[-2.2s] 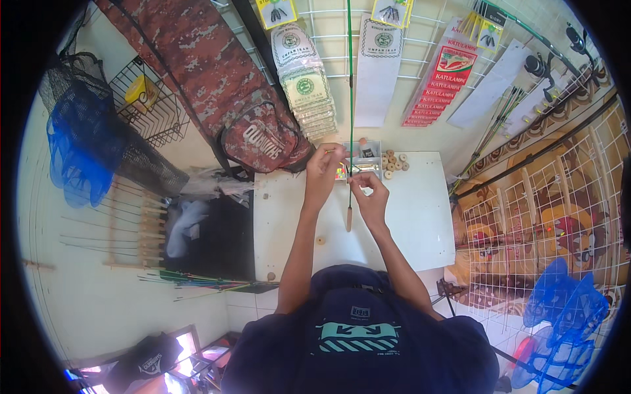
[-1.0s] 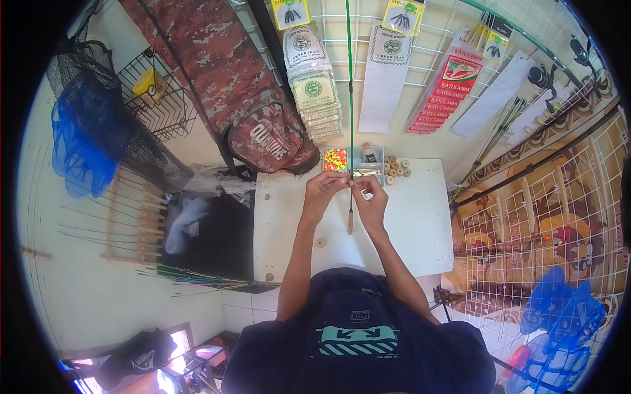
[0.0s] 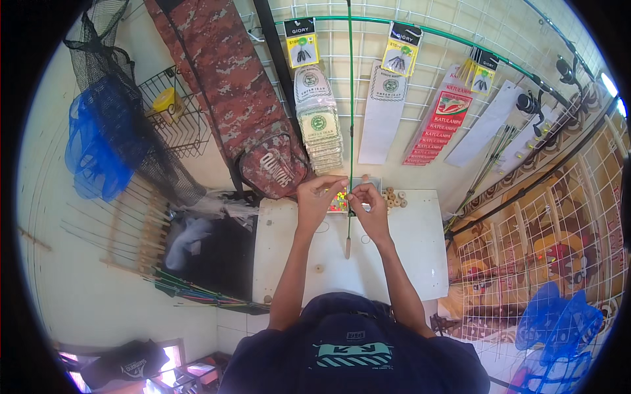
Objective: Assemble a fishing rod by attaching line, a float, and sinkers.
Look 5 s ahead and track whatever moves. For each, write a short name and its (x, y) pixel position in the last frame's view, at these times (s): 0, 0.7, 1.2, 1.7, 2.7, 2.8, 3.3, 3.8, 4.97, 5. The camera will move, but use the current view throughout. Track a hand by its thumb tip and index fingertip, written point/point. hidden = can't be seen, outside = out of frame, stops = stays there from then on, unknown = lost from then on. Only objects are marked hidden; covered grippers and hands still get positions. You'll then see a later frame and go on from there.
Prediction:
green fishing rod: (351, 153) (348, 144) (357, 141) (362, 138) (377, 140) (380, 140) (386, 141) (393, 145) (389, 129) (391, 129)
left hand: (343, 184)/(344, 178) (353, 174)/(354, 169) (362, 179)/(362, 170) (359, 180)/(365, 164) (369, 192)/(370, 185) (370, 192)/(371, 186) (373, 195)/(373, 190) (378, 199)/(380, 194) (350, 186)/(354, 172) (346, 186)/(349, 173)
right hand: (349, 197)/(352, 194) (352, 193)/(353, 180) (367, 177)/(369, 169) (383, 170)/(388, 165) (383, 174)/(395, 162) (383, 174)/(394, 162) (384, 174)/(396, 165) (392, 176)/(395, 167) (443, 94)/(440, 88) (445, 96)/(441, 89)

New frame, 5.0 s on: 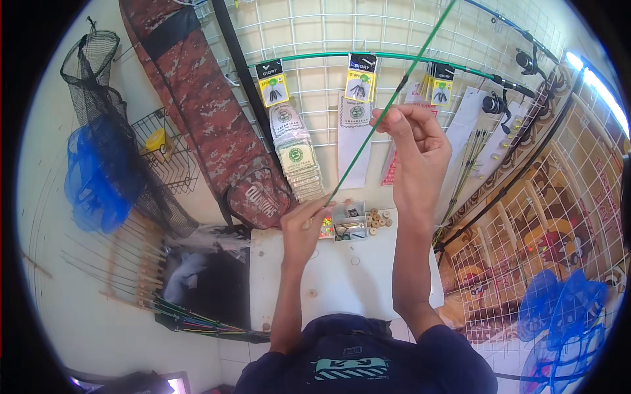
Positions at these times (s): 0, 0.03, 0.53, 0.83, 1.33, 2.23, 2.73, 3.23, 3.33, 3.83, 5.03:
green fishing rod: (359, 153) (360, 153) (361, 165) (363, 166) (370, 165) (368, 166) (375, 170) (380, 176) (378, 179) (366, 169) (341, 153)
left hand: (329, 209)/(331, 196) (326, 210)/(327, 198) (308, 224)/(309, 211) (309, 225)/(310, 212) (311, 226)/(313, 212) (311, 227)/(312, 213) (314, 228)/(316, 214) (313, 228)/(316, 214) (313, 228)/(316, 215) (311, 221)/(312, 209) (317, 205)/(315, 203)
right hand: (392, 114)/(391, 109) (394, 115)/(392, 110) (387, 148)/(396, 140) (386, 150)/(402, 144) (395, 150)/(407, 143) (390, 156)/(402, 143) (397, 157)/(404, 146) (414, 157)/(416, 157) (417, 157)/(417, 158) (394, 164)/(397, 147) (338, 212)/(334, 208)

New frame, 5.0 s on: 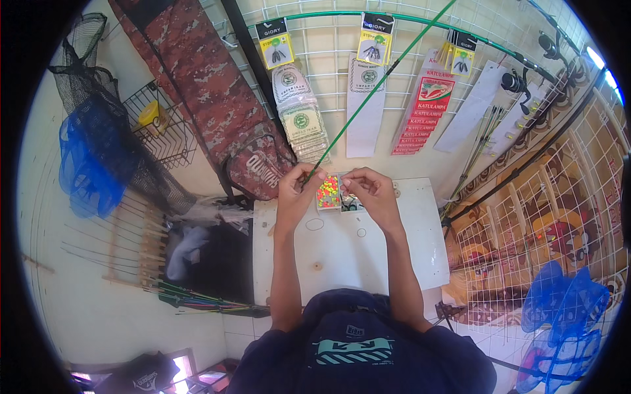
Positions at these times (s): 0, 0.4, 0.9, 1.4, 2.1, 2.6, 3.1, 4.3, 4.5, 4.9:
green fishing rod: (351, 119) (354, 122) (351, 121) (322, 111) (334, 111) (328, 109) (352, 126) (354, 178) (359, 177) (374, 187)
thin clear fishing line: hidden hidden hidden hidden hidden (327, 166) (352, 168) hidden hidden hidden
left hand: (324, 175)/(322, 173) (323, 175)/(323, 177) (324, 176)/(321, 179) (310, 166)/(305, 171) (316, 172)/(311, 178) (313, 172)/(310, 177) (316, 180)/(311, 175) (310, 209)/(303, 211) (311, 211)/(305, 212) (316, 219)/(311, 217)
right hand: (347, 183)/(342, 178) (339, 191)/(337, 173) (340, 197)/(342, 190) (378, 210)/(380, 209) (352, 174)/(348, 155) (350, 164)/(343, 164) (378, 164)/(372, 159) (349, 196)/(348, 194) (352, 195)/(355, 194) (364, 199)/(369, 198)

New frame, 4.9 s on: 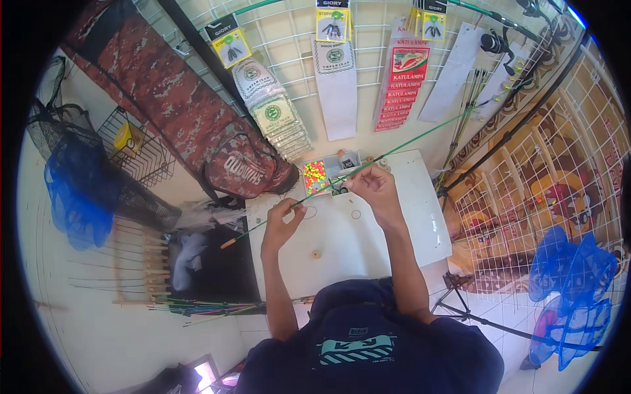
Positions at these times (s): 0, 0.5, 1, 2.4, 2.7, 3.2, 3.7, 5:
green fishing rod: (359, 168) (374, 166) (381, 157) (381, 156) (383, 158) (389, 162) (388, 164) (391, 171)
left hand: (304, 209)/(300, 208) (336, 198)/(322, 169) (364, 179)/(365, 167) (358, 180)/(360, 171) (360, 183)/(363, 173) (364, 181)/(367, 174) (364, 181)/(368, 174) (370, 186)/(371, 184)
right hand: (347, 185)/(353, 182) (347, 187)/(351, 185) (353, 197)/(353, 186) (368, 194)/(363, 183) (369, 192)/(365, 185) (369, 192)/(368, 185) (372, 191)/(370, 195) (374, 191)/(372, 202)

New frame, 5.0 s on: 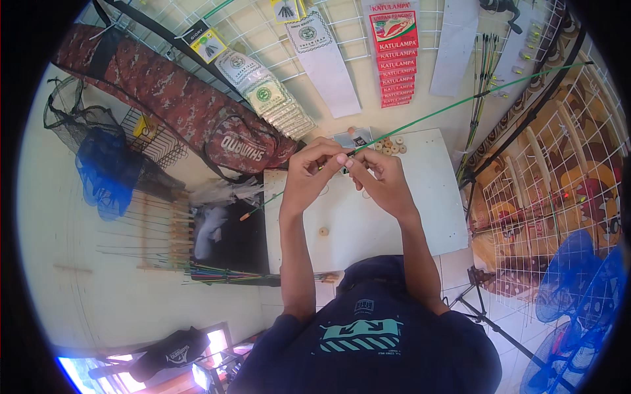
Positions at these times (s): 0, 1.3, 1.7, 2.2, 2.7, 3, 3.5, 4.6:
green fishing rod: (370, 144) (378, 137) (378, 140) (382, 142) (389, 140) (388, 139) (388, 134) (396, 131)
thin clear fishing line: hidden hidden hidden hidden hidden hidden (372, 152) (398, 136)
left hand: (345, 159)/(347, 157) (342, 147)/(348, 143) (344, 148)/(346, 150) (353, 147)/(354, 149) (358, 150)/(359, 151) (354, 148)/(357, 149) (362, 157)/(359, 151) (353, 154)/(355, 150)
right hand: (348, 164)/(351, 177) (348, 159)/(345, 168) (346, 165)/(348, 166) (360, 156)/(352, 148) (359, 162)/(355, 153) (358, 161)/(359, 152) (382, 149)/(383, 141) (440, 122)/(440, 115)

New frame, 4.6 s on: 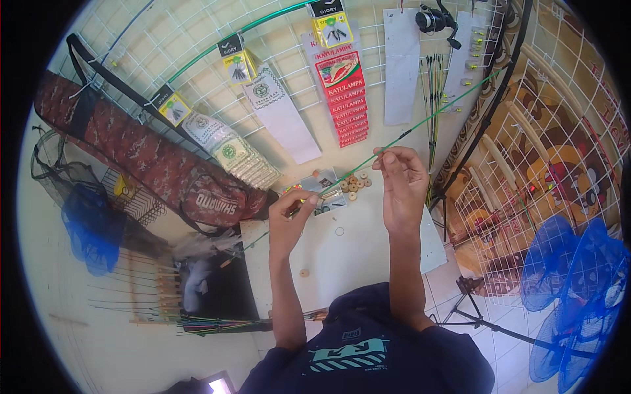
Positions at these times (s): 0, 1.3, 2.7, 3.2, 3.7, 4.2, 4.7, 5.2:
thin clear fishing line: (353, 177) (364, 171) (366, 169) (365, 169) hidden hidden hidden hidden
right hand: (388, 158)/(387, 151) (401, 149)/(398, 144) (399, 146)/(402, 139) (397, 143)/(400, 138) (397, 151)/(398, 145) (395, 148)/(393, 143) (400, 140)/(394, 138) (432, 133)/(426, 131)

